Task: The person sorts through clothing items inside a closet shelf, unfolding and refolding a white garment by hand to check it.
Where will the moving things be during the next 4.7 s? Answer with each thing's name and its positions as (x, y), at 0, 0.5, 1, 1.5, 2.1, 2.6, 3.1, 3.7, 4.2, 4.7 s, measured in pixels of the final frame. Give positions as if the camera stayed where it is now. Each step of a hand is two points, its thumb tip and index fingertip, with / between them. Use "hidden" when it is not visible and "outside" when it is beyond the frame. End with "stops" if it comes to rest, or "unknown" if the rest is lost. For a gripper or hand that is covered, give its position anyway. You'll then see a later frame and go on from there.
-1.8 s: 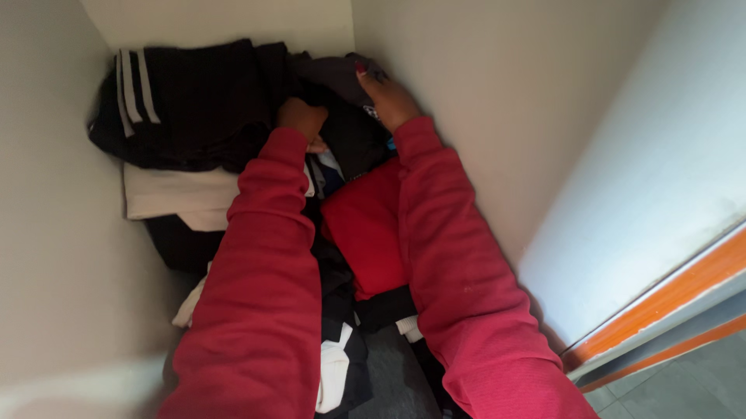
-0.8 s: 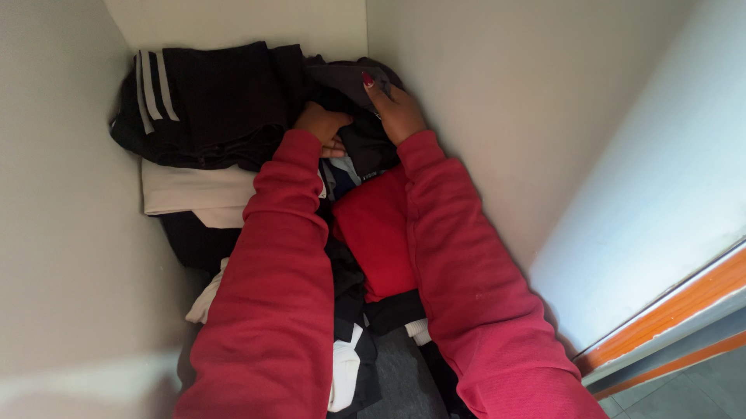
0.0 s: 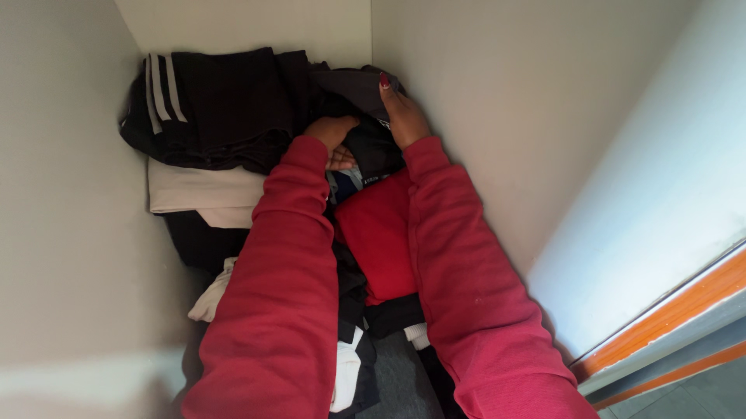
light blue and navy garment: (347, 180) (347, 180) (347, 180) (347, 180) (347, 180) (347, 180) (363, 163) stops
left hand: (363, 118)/(355, 150) (338, 104)/(338, 108) (327, 96)/(336, 99) (347, 129)/(319, 120) (367, 149)/(334, 132) (359, 129)/(324, 116) (347, 116)/(325, 113) (315, 91)/(313, 93) (343, 119)/(343, 135) (353, 128)/(339, 107)
right hand: (385, 81)/(381, 86) (380, 87)/(374, 102) (355, 133)/(366, 91) (378, 126)/(377, 91) (377, 129)/(376, 93) (381, 121)/(385, 91) (379, 123)/(382, 92) (377, 139)/(370, 98) (373, 128)/(373, 99) (368, 134)/(372, 98)

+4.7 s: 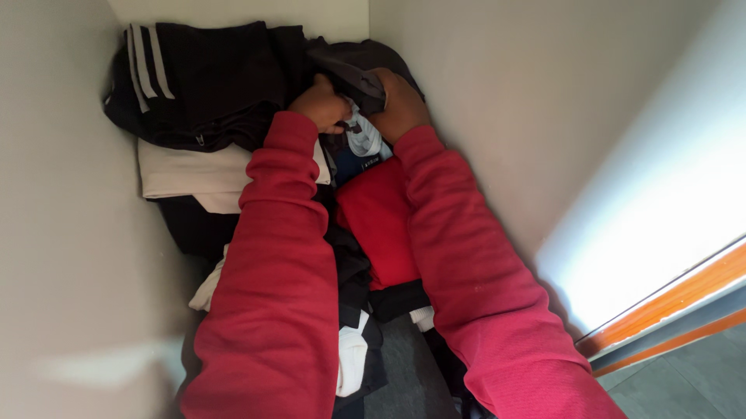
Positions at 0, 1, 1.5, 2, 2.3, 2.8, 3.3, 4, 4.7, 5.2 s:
dark grey garment: (364, 68) (362, 71) (364, 75) (377, 80) (377, 80) (377, 80) (377, 80) (377, 80) (377, 80) (369, 83)
light blue and navy garment: (359, 144) (359, 162) (355, 161) (366, 159) (365, 160) (368, 163) (366, 161) (354, 176) (352, 168) (364, 170)
left hand: (349, 108)/(334, 85) (341, 146)/(341, 136) (363, 141)/(363, 142) (361, 133)/(356, 139) (356, 133)/(352, 137) (361, 130)/(354, 137) (361, 130)/(354, 135) (357, 137)/(351, 140) (355, 138)/(350, 138) (356, 146)/(352, 145)
right hand: (366, 114)/(371, 75) (374, 126)/(363, 86) (369, 142)/(372, 80) (368, 197)/(375, 199) (366, 203)/(367, 200) (366, 204)/(380, 213) (372, 215)/(381, 220) (363, 183)/(344, 160) (368, 174)/(351, 166) (399, 128)/(396, 99)

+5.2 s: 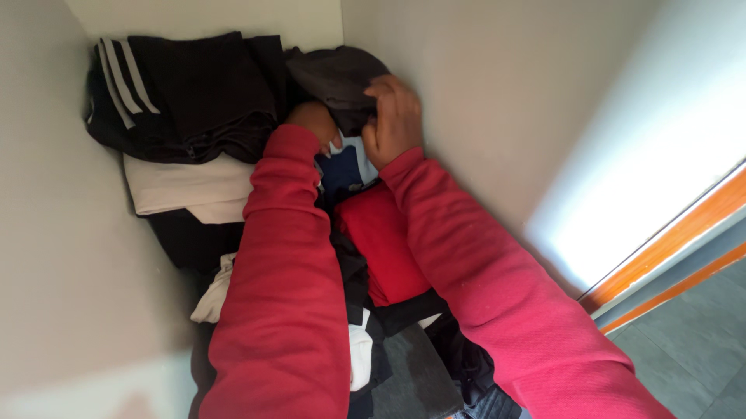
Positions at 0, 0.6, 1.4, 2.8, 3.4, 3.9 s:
dark grey garment: (345, 79) (349, 82) (347, 82) (362, 92) (365, 85) (373, 85)
left hand: (337, 143)/(333, 143) (325, 105)/(324, 113) (342, 102)/(329, 84) (344, 57)/(336, 53) (357, 61)/(345, 56) (373, 63)/(355, 58)
right hand: (379, 120)/(374, 91) (370, 143)/(352, 102) (380, 135)/(365, 96) (371, 121)/(365, 94) (381, 117)/(375, 103) (384, 117)/(378, 108)

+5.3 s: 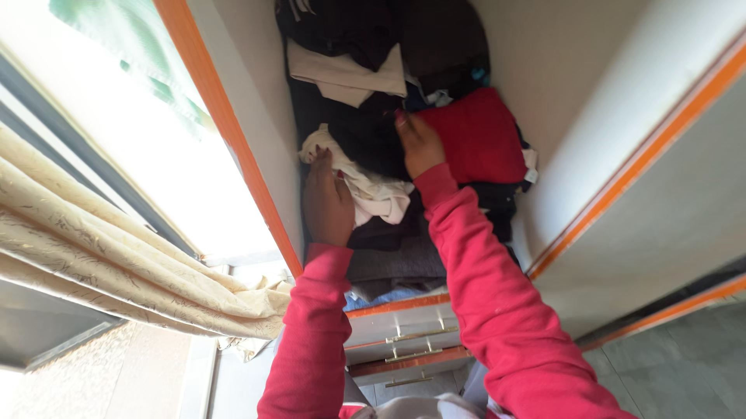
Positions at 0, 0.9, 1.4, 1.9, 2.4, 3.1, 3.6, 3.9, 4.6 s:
black shorts: (371, 137) (477, 213) (442, 261) (444, 277) (464, 277) (457, 269) (509, 244) (490, 251) (491, 256)
left hand: (336, 177)/(330, 149) (437, 255)/(420, 203) (424, 245)/(435, 235) (436, 290)/(442, 271) (451, 293)/(451, 274) (460, 271)/(459, 259) (534, 212)/(543, 205) (485, 171)/(495, 170) (419, 223)/(425, 218)
right hand: (394, 121)/(391, 115) (568, 184)/(541, 170) (553, 261)/(497, 234) (507, 265)/(496, 242) (578, 261)/(573, 293) (582, 270)/(569, 290) (655, 220)/(597, 204) (543, 248)/(518, 223) (555, 292)/(543, 251)

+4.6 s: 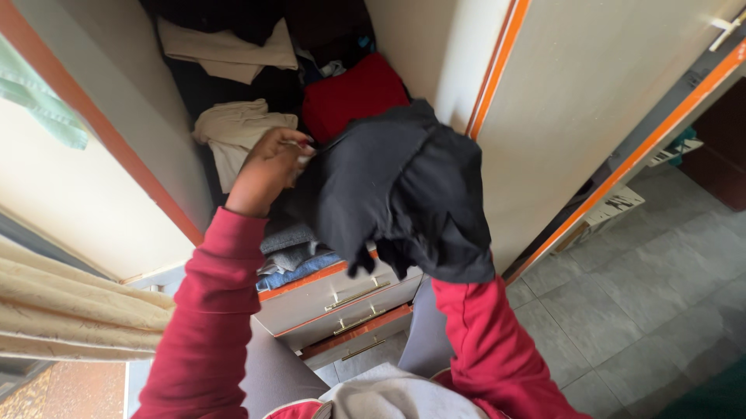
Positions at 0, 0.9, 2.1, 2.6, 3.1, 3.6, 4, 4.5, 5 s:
black shorts: (399, 189) (322, 173) (387, 204) (391, 212) (393, 208) (381, 215) (364, 207) (367, 212) (361, 120)
left hand: (304, 152)/(311, 150) (313, 126)/(332, 105) (312, 162)/(343, 138) (319, 176)/(352, 155) (299, 180)/(335, 157) (336, 195)/(363, 164) (325, 177)/(369, 151) (309, 173)/(348, 161) (319, 92)/(335, 88)
right hand: (429, 184)/(419, 157) (225, 89)/(247, 102) (410, 193)/(396, 181) (421, 191)/(407, 174) (422, 190)/(410, 171) (336, 222)/(324, 199) (415, 188)/(400, 186) (395, 192)/(391, 179) (365, 80)/(368, 67)

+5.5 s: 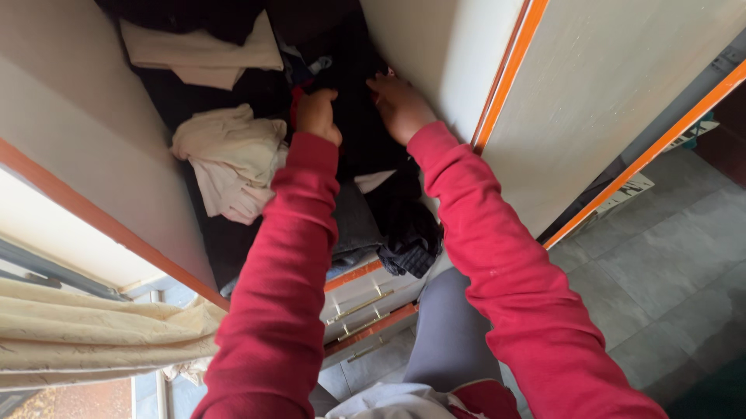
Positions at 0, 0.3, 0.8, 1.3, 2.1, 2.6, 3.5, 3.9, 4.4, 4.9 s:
black shorts: (364, 116) (360, 120) (315, 152) stops
crumpled cream garment: (228, 154) (228, 154) (224, 170) (200, 167) (238, 137) (245, 161) (365, 147) (390, 153) (387, 168) (400, 178)
folded off-white garment: (238, 205) (238, 205) (238, 205) (220, 223) (279, 167) (213, 213) (251, 220) (236, 178) (245, 184) (222, 203)
left hand: (328, 91)/(313, 94) (304, 91)/(291, 75) (197, 172)/(178, 142) (202, 214)/(183, 188) (203, 222)/(184, 194) (227, 205)/(248, 172) (294, 209)/(271, 185) (228, 165)/(229, 161) (173, 161)/(165, 138) (349, 200)/(330, 158)
right hand: (386, 99)/(372, 77) (384, 111)/(375, 90) (290, 154)/(274, 137) (231, 221)/(210, 189) (292, 145)/(280, 129) (253, 240)/(246, 210) (405, 141)/(377, 129) (425, 146)/(398, 122) (426, 150)/(394, 129) (450, 158)/(403, 130)

